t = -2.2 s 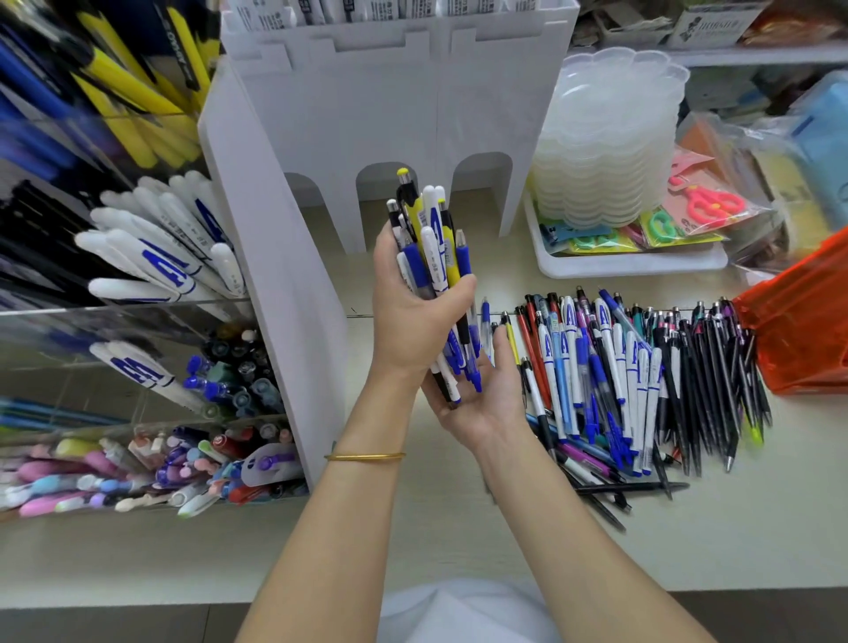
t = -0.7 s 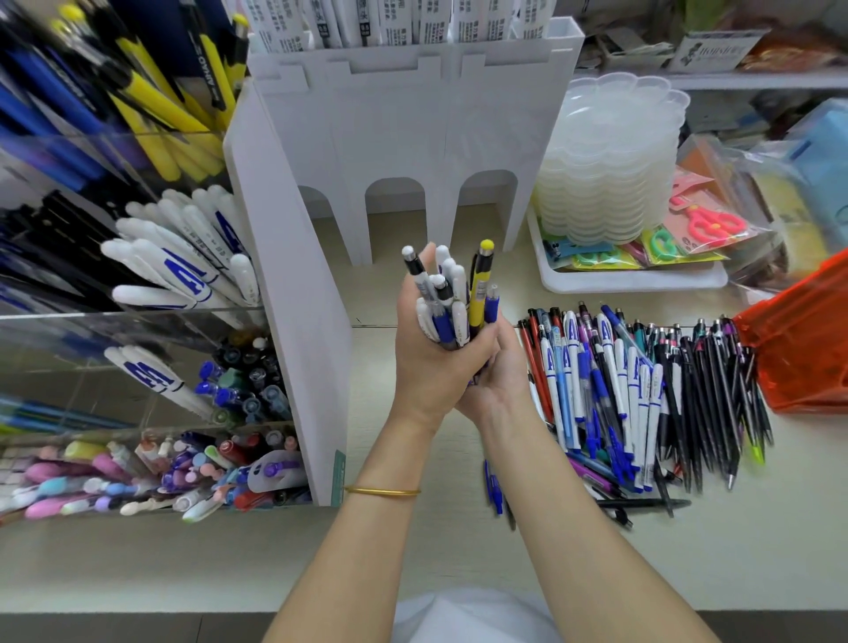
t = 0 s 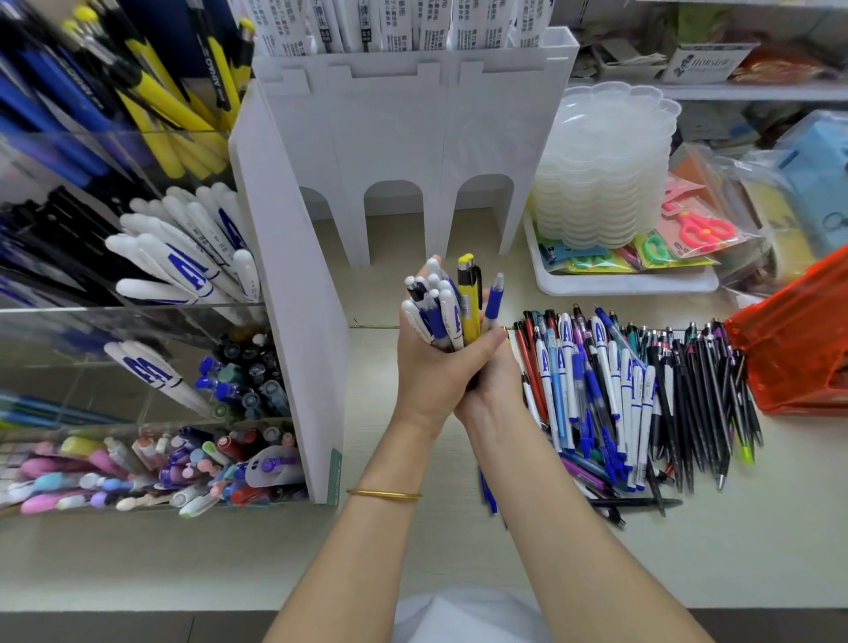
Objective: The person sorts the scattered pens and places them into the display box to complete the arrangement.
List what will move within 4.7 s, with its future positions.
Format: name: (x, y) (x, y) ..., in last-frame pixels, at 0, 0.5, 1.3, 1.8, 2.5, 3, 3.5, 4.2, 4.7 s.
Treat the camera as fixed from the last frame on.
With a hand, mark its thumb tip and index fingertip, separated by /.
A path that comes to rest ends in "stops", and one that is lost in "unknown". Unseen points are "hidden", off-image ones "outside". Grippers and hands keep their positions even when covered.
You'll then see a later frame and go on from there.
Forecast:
bunch of assorted pens: (448, 316) (412, 379) (197, 638) (68, 614) (51, 619) (66, 634) outside (32, 642) (59, 626)
blue translucent pens: (493, 302) (440, 375) outside (145, 564) (61, 585) (110, 597) (111, 571) (117, 554) (127, 535)
yellow and black pens: (468, 298) (421, 366) (222, 612) (83, 573) (82, 594) (103, 618) outside (68, 633) (83, 623)
left hand: (497, 330)/(467, 292) (445, 380)/(426, 361) (250, 623)/(256, 599) (116, 591)/(106, 583) (83, 621)/(97, 577) outside/(124, 605) outside/(75, 636) (80, 532)/(74, 589) (68, 530)/(144, 546)
right hand: (458, 311)/(448, 307) (446, 400)/(431, 413) (245, 538)/(211, 621) (137, 497)/(110, 491) (1, 522)/(33, 523) (73, 517)/(76, 560) (66, 493)/(84, 517) (88, 487)/(91, 501) (101, 490)/(96, 504)

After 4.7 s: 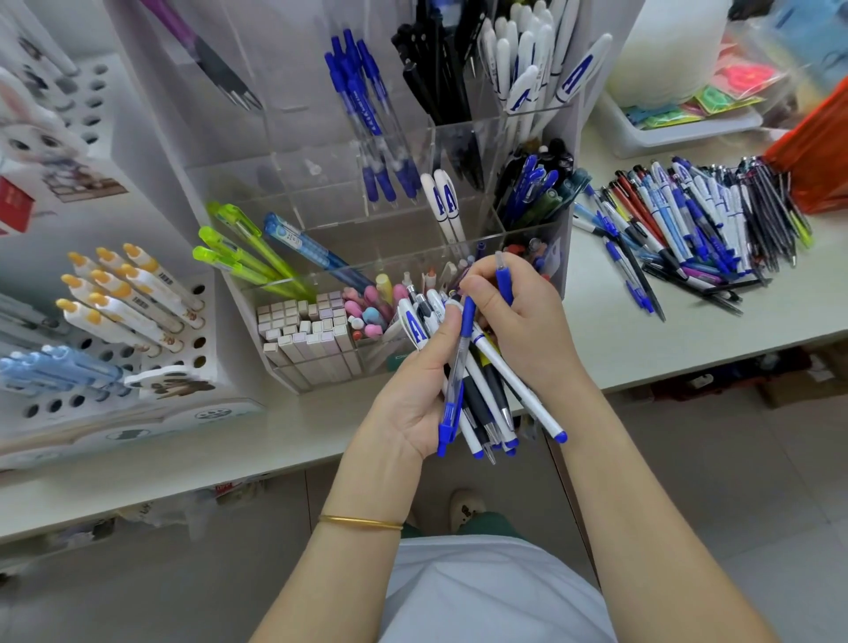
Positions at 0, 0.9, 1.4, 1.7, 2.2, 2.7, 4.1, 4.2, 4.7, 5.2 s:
bunch of assorted pens: (466, 378) (440, 364) (429, 386) (415, 378) (394, 350) (400, 301) (431, 340) (427, 338) (431, 331) (402, 322)
blue translucent pens: (506, 298) (549, 304) (512, 323) (496, 296) (535, 217) (530, 302) (502, 225) (496, 231) (475, 232) (439, 221)
yellow and black pens: (488, 369) (454, 357) (447, 352) (433, 346) (401, 311) (393, 280) (435, 311) (429, 306) (443, 298) (406, 278)
left hand: (463, 303)/(506, 314) (480, 331)/(474, 323) (479, 382)/(460, 354) (462, 365)/(459, 349) (427, 313)/(438, 311) (415, 257)/(418, 238) (469, 307)/(464, 299) (475, 306)/(462, 301) (474, 315)/(466, 299) (435, 294)/(429, 284)
right hand: (468, 277)/(467, 288) (549, 239)/(546, 257) (422, 288)/(453, 295) (427, 250)/(438, 264) (566, 143)/(560, 163) (519, 254)/(517, 265) (492, 158)/(518, 129) (496, 158)/(502, 152) (456, 193)/(469, 119) (517, 197)/(458, 130)

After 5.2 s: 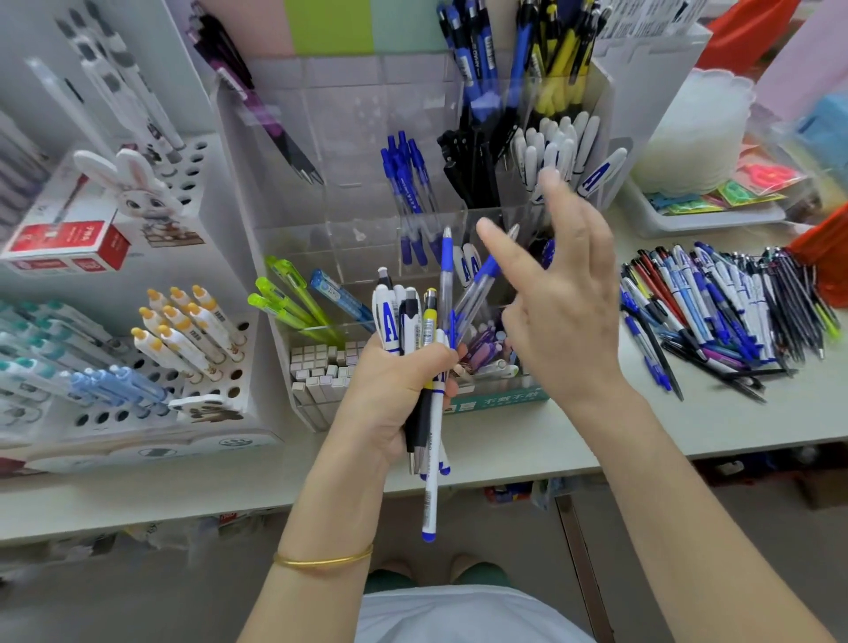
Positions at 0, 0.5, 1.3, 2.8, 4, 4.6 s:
bunch of assorted pens: (421, 378) (399, 368) (368, 311) (409, 379) (409, 381) (394, 387)
blue translucent pens: (464, 292) (441, 299) (424, 155) (408, 181) stops
yellow and black pens: (429, 338) (401, 329) (340, 273) (412, 351) (442, 313) (473, 275)
white pens with blue markings: hidden hidden hidden hidden (420, 431) (388, 442)
left hand: (454, 355)/(450, 345) (437, 343)/(426, 335) (403, 276)/(398, 278) (443, 354)/(452, 341) (451, 356)/(465, 350) (440, 376)/(443, 353)
right hand: (536, 277)/(487, 218) (452, 279)/(437, 282) (409, 151)/(425, 150) (405, 304)/(426, 315) (439, 260)/(445, 286) (509, 206)/(507, 226)

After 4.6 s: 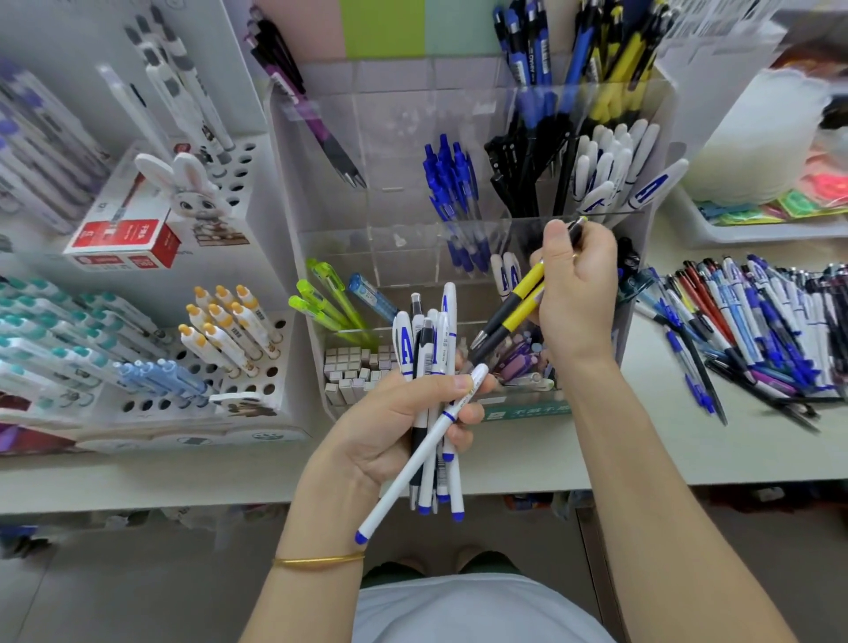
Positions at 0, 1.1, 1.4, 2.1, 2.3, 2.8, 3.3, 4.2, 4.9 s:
bunch of assorted pens: (429, 398) (525, 259) (560, 204) (573, 164) (572, 160) (581, 156) (576, 176) (389, 405) (405, 380)
yellow and black pens: (523, 294) (666, 83) (746, 6) (656, 10) (637, 19) (627, 64) stops
white pens with blue markings: (421, 453) (519, 320) (556, 262) (581, 225) (580, 223) (589, 218) (582, 242) (413, 440) (455, 364)
left hand: (477, 390)/(481, 366) (577, 239)/(582, 238) (607, 179)/(633, 173) (615, 140)/(629, 128) (611, 141)/(624, 125) (619, 136)/(648, 111) (618, 156)/(665, 127) (412, 360)/(429, 350) (444, 355)/(450, 367)
right hand: (557, 217)/(553, 238) outside/(679, 62) outside outside (613, 17)/(656, 3) (631, 40)/(676, 11) (661, 29)/outside (389, 357)/(390, 353) (424, 261)/(415, 305)

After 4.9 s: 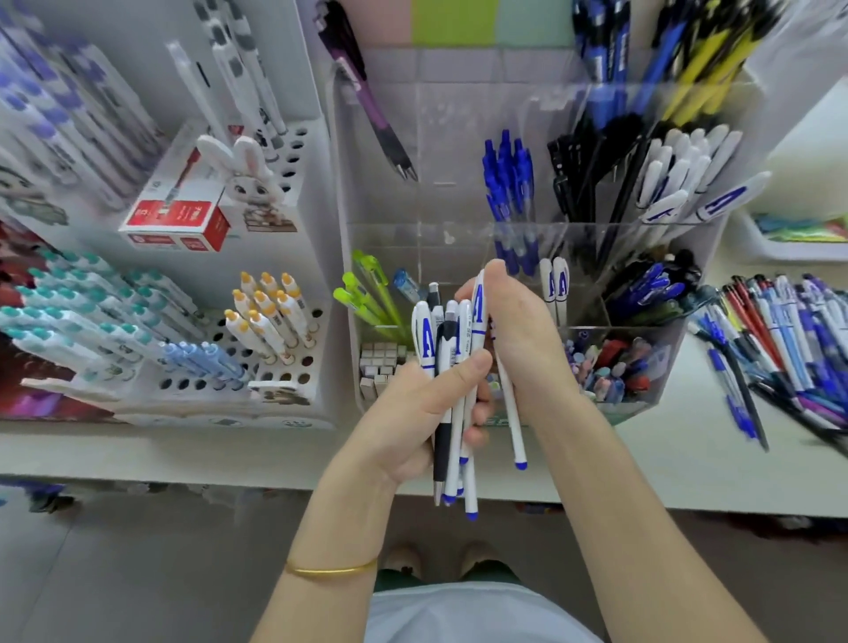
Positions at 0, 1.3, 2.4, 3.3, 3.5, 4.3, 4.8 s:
bunch of assorted pens: (450, 384) (577, 339) (585, 320) (675, 295) (681, 296) (629, 349) (524, 416)
white pens with blue markings: (501, 371) outside (725, 157) (767, 118) (748, 120) (694, 186) (694, 186)
white pens with blue markings: hidden (603, 367) (614, 345) (723, 301) (734, 304) (673, 353) (555, 404)
left hand: (493, 362)/(497, 374) (627, 310)/(614, 312) (635, 294)/(625, 286) (701, 250)/(698, 246) (708, 243)/(699, 241) (649, 301)/(651, 287) (556, 357)/(539, 340)
right hand: (476, 262)/(462, 307) outside (748, 103)/(744, 140) (801, 61)/(803, 55) (772, 88)/(809, 25) (649, 233)/(621, 234) (508, 322)/(502, 337)

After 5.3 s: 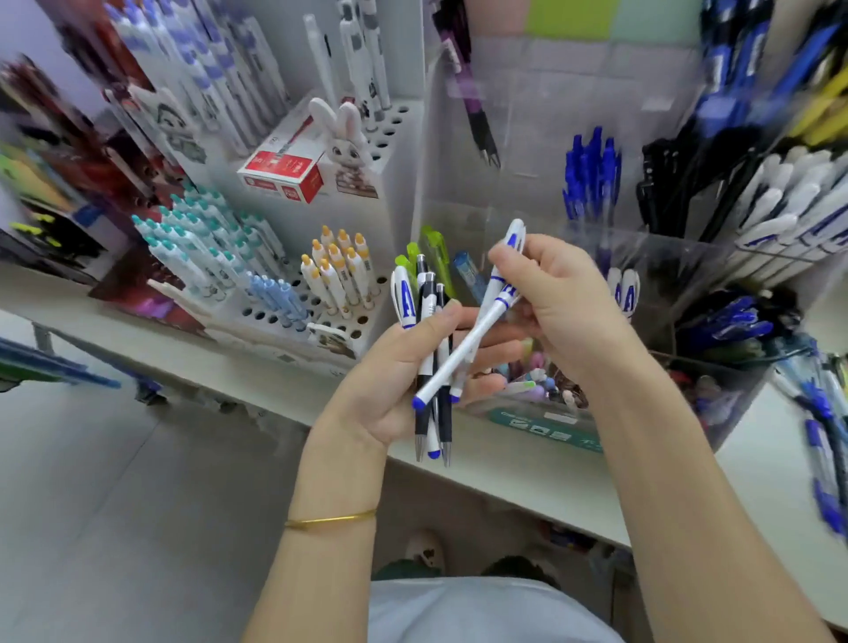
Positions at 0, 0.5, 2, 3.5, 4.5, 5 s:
bunch of assorted pens: (427, 358) (431, 347) (548, 339) (484, 247) (450, 175) (450, 175)
white pens with blue markings: (480, 318) (529, 346) (746, 235) (793, 208) stops
left hand: (462, 310)/(505, 325) (474, 317)/(457, 326) (584, 318)/(600, 303) (508, 224)/(532, 250) (440, 220)/(447, 205) outside
right hand: (490, 248)/(499, 278) (515, 266)/(524, 269) (777, 162)/(789, 156) (470, 193)/(476, 207) (474, 159)/(480, 122) outside

